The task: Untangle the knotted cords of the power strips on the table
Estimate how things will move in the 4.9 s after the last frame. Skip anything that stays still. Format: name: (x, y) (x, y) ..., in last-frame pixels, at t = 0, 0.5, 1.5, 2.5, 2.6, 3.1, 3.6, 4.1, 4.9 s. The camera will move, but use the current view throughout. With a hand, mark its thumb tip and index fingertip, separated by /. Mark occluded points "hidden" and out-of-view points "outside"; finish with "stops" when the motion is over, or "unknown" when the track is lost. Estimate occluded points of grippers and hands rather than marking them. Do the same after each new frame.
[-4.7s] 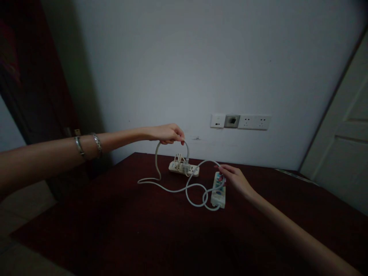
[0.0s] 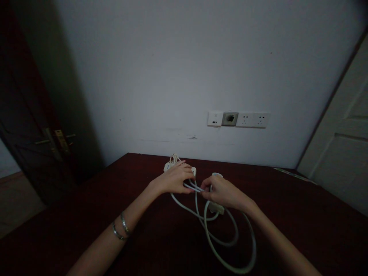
white power strip with blue sockets and long cord: (216, 207) (218, 195) (219, 199) (218, 192) (217, 192) (217, 194) (216, 190) (216, 200) (215, 195)
left hand: (191, 191)/(194, 184) (174, 179)/(181, 176) (215, 193)/(216, 175) (179, 156)/(181, 166) (182, 163)/(182, 175) (179, 159)/(180, 155) (214, 205)/(227, 209) (188, 190)/(193, 192) (145, 186)/(153, 177)
right hand: (204, 192)/(203, 195) (217, 188)/(217, 192) (212, 171)/(213, 175) (254, 151)/(251, 153) (257, 150)/(254, 152) (238, 155)/(234, 157) (208, 159)/(208, 168) (219, 147)/(223, 162) unknown

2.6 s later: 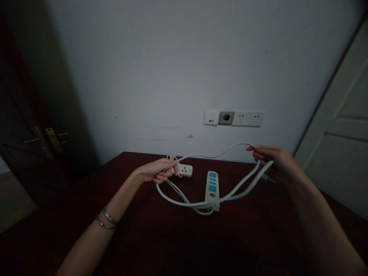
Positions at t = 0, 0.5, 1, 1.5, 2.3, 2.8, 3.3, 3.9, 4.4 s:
white power strip with blue sockets and long cord: (212, 190) (212, 191) (211, 188) (211, 198) (210, 193) (211, 191) (210, 195) (214, 204) (211, 195)
left hand: (178, 161)/(178, 173) (174, 158)/(176, 154) (209, 202)/(221, 206) (183, 188)/(188, 190) (140, 185)/(149, 176) (119, 176)/(126, 173) (127, 184)/(136, 178) (213, 210)/(226, 192) (165, 136)/(169, 138)
right hand: (251, 149)/(248, 151) (233, 153)/(229, 155) (203, 157)/(203, 166) (214, 145)/(218, 161) unknown

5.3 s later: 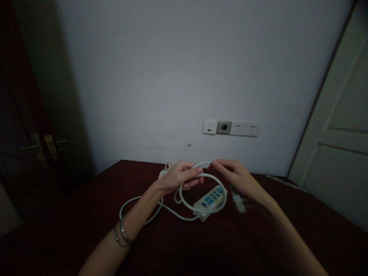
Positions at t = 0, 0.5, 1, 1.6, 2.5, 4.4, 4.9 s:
left hand: (203, 169)/(201, 183) (198, 164)/(193, 174) (195, 163)/(192, 172) (193, 165)/(194, 156) (211, 181)/(214, 180) (258, 259)/(261, 244) (188, 166)/(188, 161)
right hand: (212, 163)/(212, 176) (207, 171)/(208, 177) (208, 174)/(208, 154) (203, 185)/(195, 171) (227, 159)/(225, 162) (255, 164)/(260, 165) (243, 155)/(249, 159)

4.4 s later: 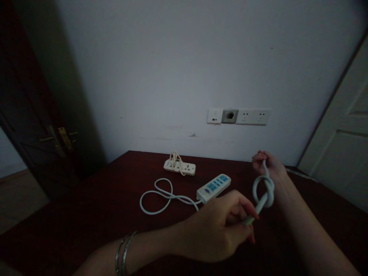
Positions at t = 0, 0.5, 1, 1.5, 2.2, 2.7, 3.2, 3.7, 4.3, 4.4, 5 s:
left hand: (254, 234)/(258, 222) (189, 153)/(190, 148) (197, 159)/(196, 157) (200, 161)/(200, 160) (183, 177)/(184, 181) (182, 157)/(184, 160) (184, 163)/(186, 166) (197, 172)/(194, 177) (182, 161)/(179, 171) (180, 157)/(178, 167) (191, 158)/(186, 164)
right hand: (260, 152)/(265, 153) (247, 142)/(253, 145) (210, 151)/(211, 165) (217, 155)/(229, 153) (280, 143)/(292, 135) (248, 143)/(246, 141) (212, 166)/(212, 165) (207, 166)/(207, 169) (242, 146)/(241, 145) (246, 145)/(242, 144) (220, 151)/(211, 168)

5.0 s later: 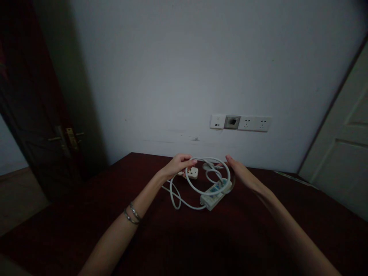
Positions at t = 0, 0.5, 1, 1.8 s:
left hand: (197, 162)/(192, 167) (202, 163)/(203, 164) (205, 169)/(209, 171) (211, 174)/(210, 179)
right hand: (225, 156)/(216, 172) (213, 173)/(212, 175) (217, 178)/(207, 162) (214, 164)/(215, 171)

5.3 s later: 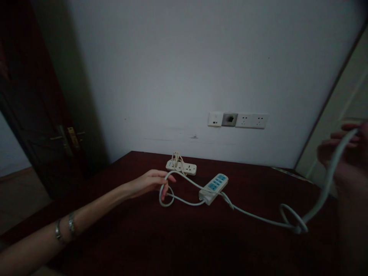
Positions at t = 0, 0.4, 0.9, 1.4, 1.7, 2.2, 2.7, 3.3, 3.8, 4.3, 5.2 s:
left hand: (168, 184)/(175, 185) (200, 188)/(207, 195) (210, 171)/(206, 175) (203, 149)/(204, 153) (199, 146)/(201, 149) (192, 147)/(191, 152) (194, 159)/(195, 159) (210, 179)/(211, 181) (191, 184)/(190, 192) (199, 195)/(194, 206) (179, 147)/(185, 134)

